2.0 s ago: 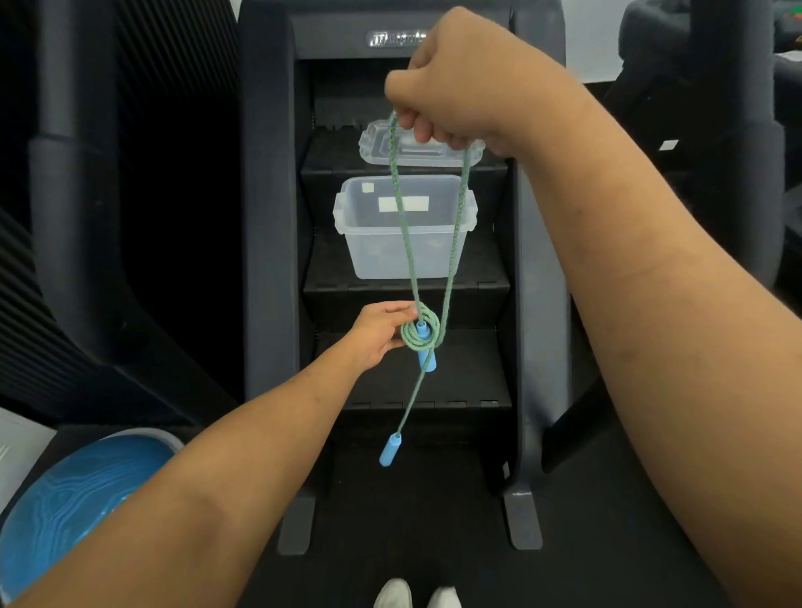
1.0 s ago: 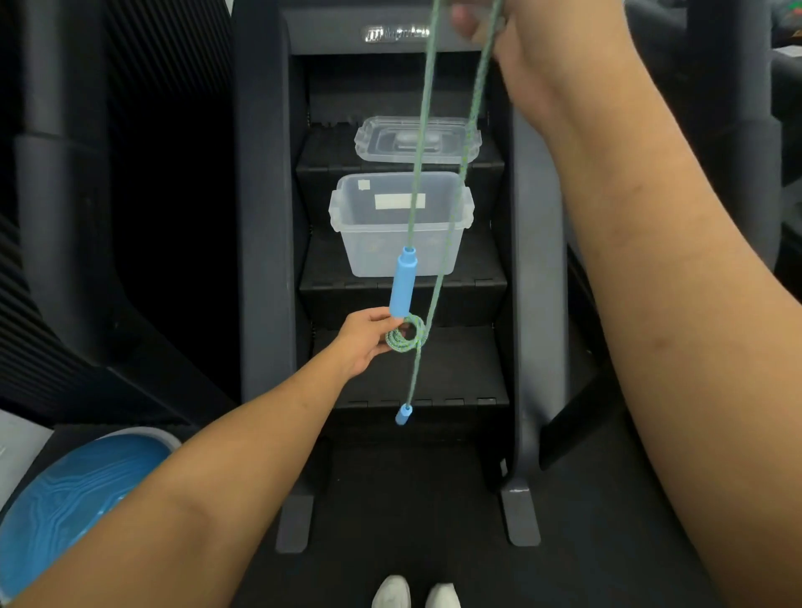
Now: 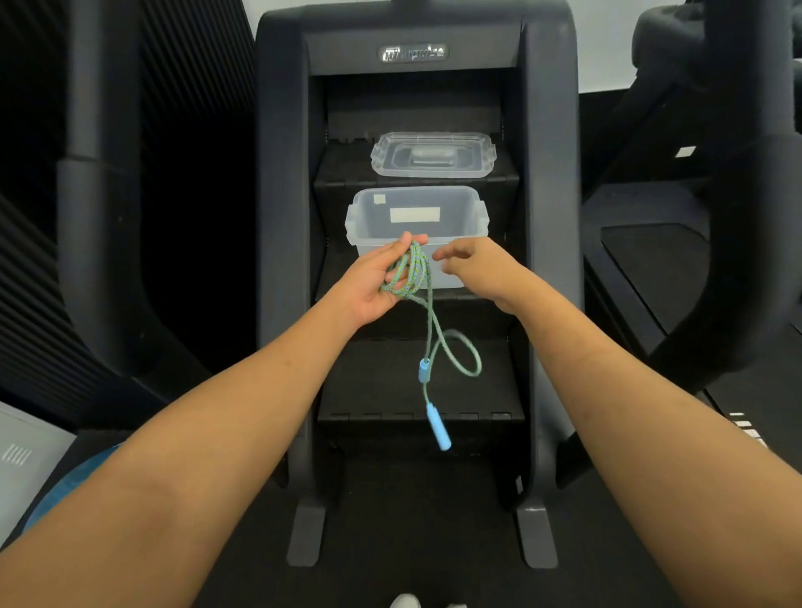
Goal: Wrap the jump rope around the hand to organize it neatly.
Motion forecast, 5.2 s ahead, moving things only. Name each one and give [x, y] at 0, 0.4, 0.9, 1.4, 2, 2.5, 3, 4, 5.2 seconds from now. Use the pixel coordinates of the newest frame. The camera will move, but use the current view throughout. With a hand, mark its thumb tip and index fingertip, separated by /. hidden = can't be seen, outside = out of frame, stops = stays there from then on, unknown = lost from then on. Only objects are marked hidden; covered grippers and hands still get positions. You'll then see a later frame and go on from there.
green jump rope with blue handles: [414, 282] [405, 290] [393, 322] [393, 336] [378, 304] [384, 342] [415, 333] [435, 329] [418, 316]
left hand: [407, 239]/[427, 245] [415, 248]/[430, 253] [402, 291]/[423, 292] [417, 290]/[423, 302] [371, 239]/[376, 262] [424, 301]/[435, 300] [447, 279]/[451, 295] [460, 259]/[467, 280] [443, 240]/[453, 258]
right hand: [450, 267]/[435, 261] [423, 262]/[430, 279] [413, 291]/[419, 302] [426, 283]/[431, 295] [478, 314]/[481, 325] [491, 271]/[483, 294] [430, 305]/[448, 291] [448, 126]/[435, 168] [429, 224]/[398, 275]

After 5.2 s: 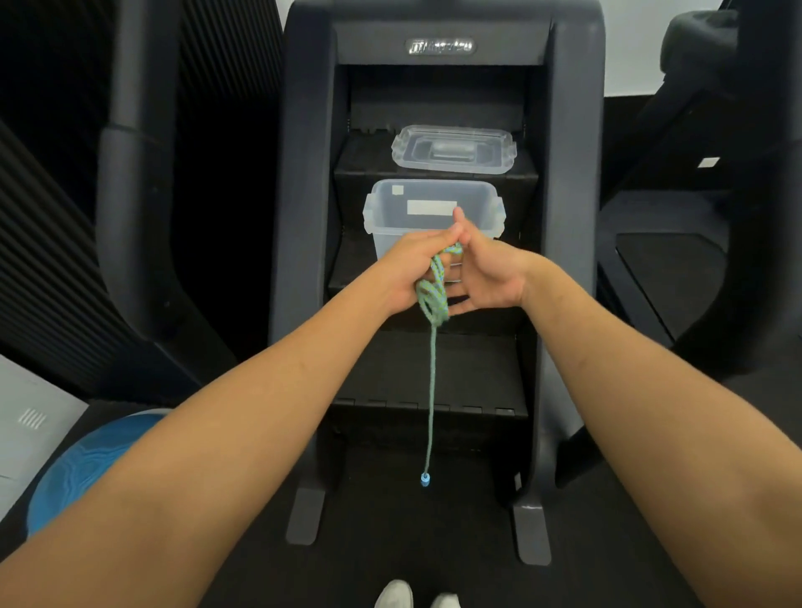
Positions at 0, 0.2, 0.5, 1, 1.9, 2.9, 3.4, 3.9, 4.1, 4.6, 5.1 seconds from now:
green jump rope with blue handles: [434, 301] [434, 315] [431, 316] [442, 303] [465, 284] [461, 255] [439, 255] [466, 282] [474, 288] [463, 283] [445, 283]
left hand: [463, 227]/[472, 245] [462, 242]/[467, 257] [465, 233]/[466, 254] [466, 221]/[469, 238] [478, 228]/[492, 229] [444, 221]/[450, 219] [444, 221]/[446, 223] [464, 229]/[475, 234] [480, 253]/[488, 259] [469, 229]/[478, 234] [463, 226]/[473, 233]
right hand: [451, 211]/[415, 260] [460, 214]/[433, 235] [481, 193]/[448, 219] [473, 181]/[447, 212] [473, 172]/[446, 207] [464, 226]/[461, 223] [478, 238]/[469, 234] [451, 211]/[439, 238] [481, 185]/[470, 199] [449, 204]/[450, 228] [435, 200]/[435, 246]

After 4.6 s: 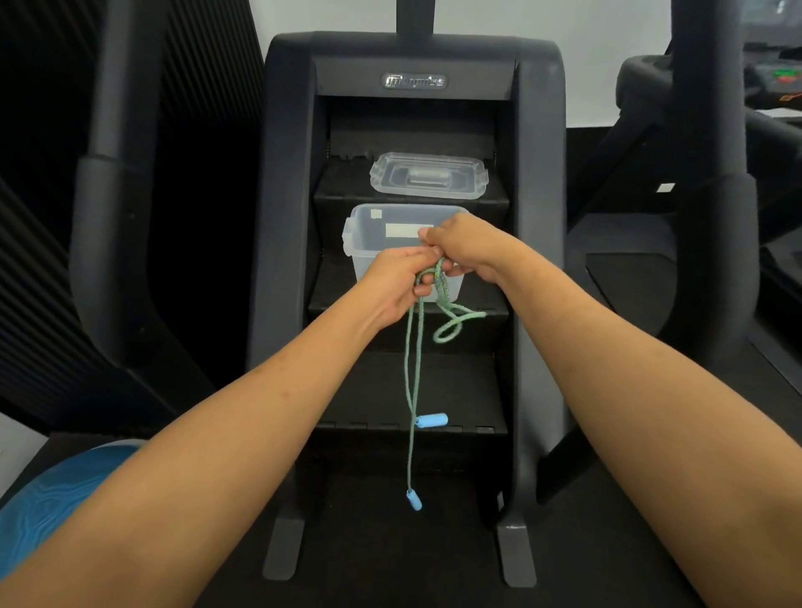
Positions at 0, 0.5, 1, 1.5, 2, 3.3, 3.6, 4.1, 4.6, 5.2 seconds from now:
green jump rope with blue handles: [439, 305] [421, 305] [427, 300] [435, 295] [426, 306] [412, 314] [424, 262] [423, 296] [412, 327] [384, 373]
left hand: [442, 253]/[450, 258] [437, 250]/[447, 257] [443, 257]/[449, 267] [443, 238]/[449, 252] [438, 236]/[445, 245] [433, 215]/[439, 233] [425, 284]/[432, 300] [419, 195]/[437, 213] [396, 167]/[436, 207] [367, 172]/[398, 188]
right hand: [423, 230]/[424, 252] [410, 226]/[410, 269] [421, 218]/[413, 272] [453, 181]/[427, 214] [448, 190]/[427, 220] [448, 146]/[427, 174] outside/[486, 9] [411, 166]/[425, 222] [408, 188]/[395, 209] [366, 261]/[361, 285]

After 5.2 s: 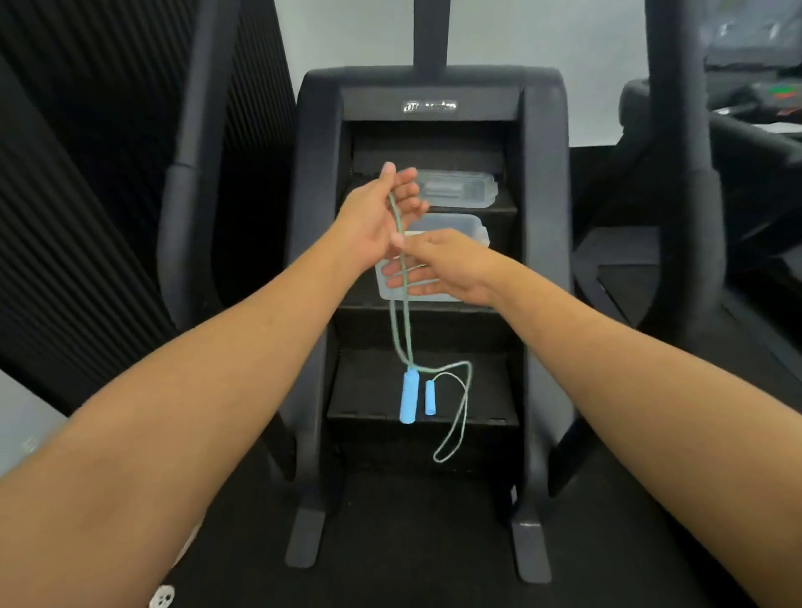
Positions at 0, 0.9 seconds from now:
green jump rope with blue handles: [406, 332] [411, 364]
left hand: [393, 170]/[418, 182] [427, 187]/[469, 205]
right hand: [392, 237]/[388, 260] [459, 241]/[405, 288]

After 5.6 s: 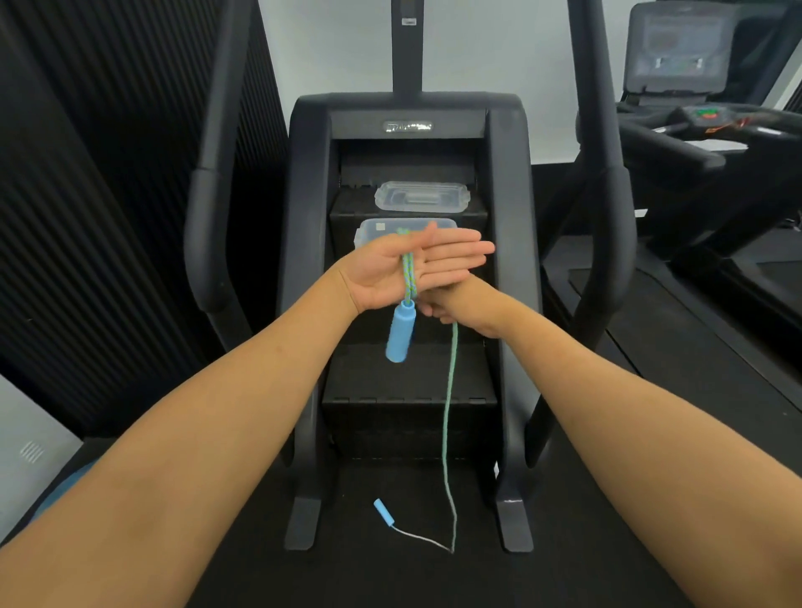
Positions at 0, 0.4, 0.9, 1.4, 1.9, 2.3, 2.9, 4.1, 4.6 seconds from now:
green jump rope with blue handles: [410, 295] [406, 321] [400, 325] [403, 302] [411, 305] [407, 331] [417, 284] [397, 334] [410, 308]
left hand: [439, 227]/[476, 243] [442, 281]/[462, 292] [441, 317]/[462, 334] [423, 230]/[469, 264] [435, 249]/[462, 262] [440, 257]/[476, 356] [429, 201]/[487, 228] [414, 250]/[469, 338] [445, 240]/[486, 288]
right hand: [420, 296]/[416, 300] [409, 320]/[417, 326] [422, 280]/[445, 298] [425, 299]/[421, 303] [410, 331]/[415, 351] [426, 272]/[450, 289] [422, 307]/[417, 322] [415, 263]/[429, 280] unknown

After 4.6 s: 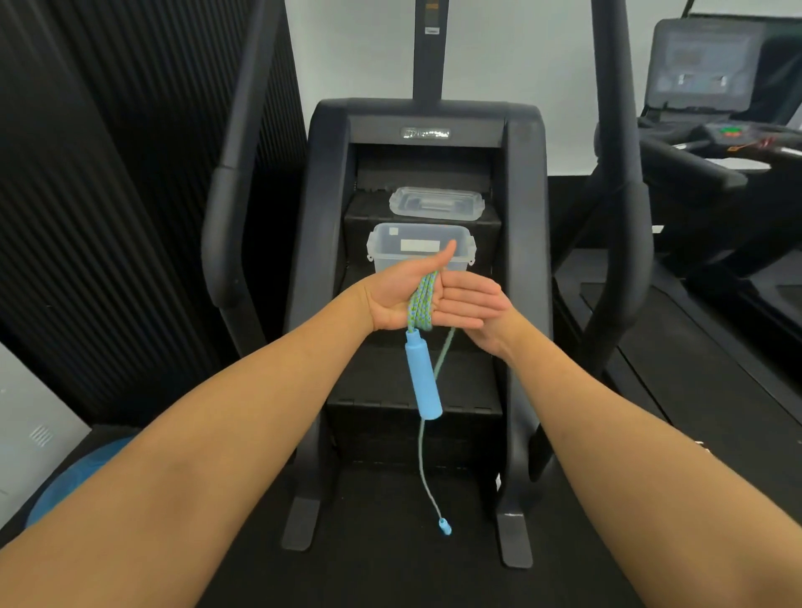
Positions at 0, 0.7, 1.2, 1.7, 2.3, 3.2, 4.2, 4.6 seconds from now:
green jump rope with blue handles: [421, 313] [402, 281] [418, 307] [412, 341] [411, 293] [425, 325] [421, 294] [425, 317]
left hand: [460, 248]/[499, 297] [387, 202]/[448, 243] [437, 225]/[472, 301] [463, 313]/[488, 346] [403, 219]/[460, 263] [462, 268]/[499, 318] [425, 229]/[470, 267] [435, 232]/[493, 326]

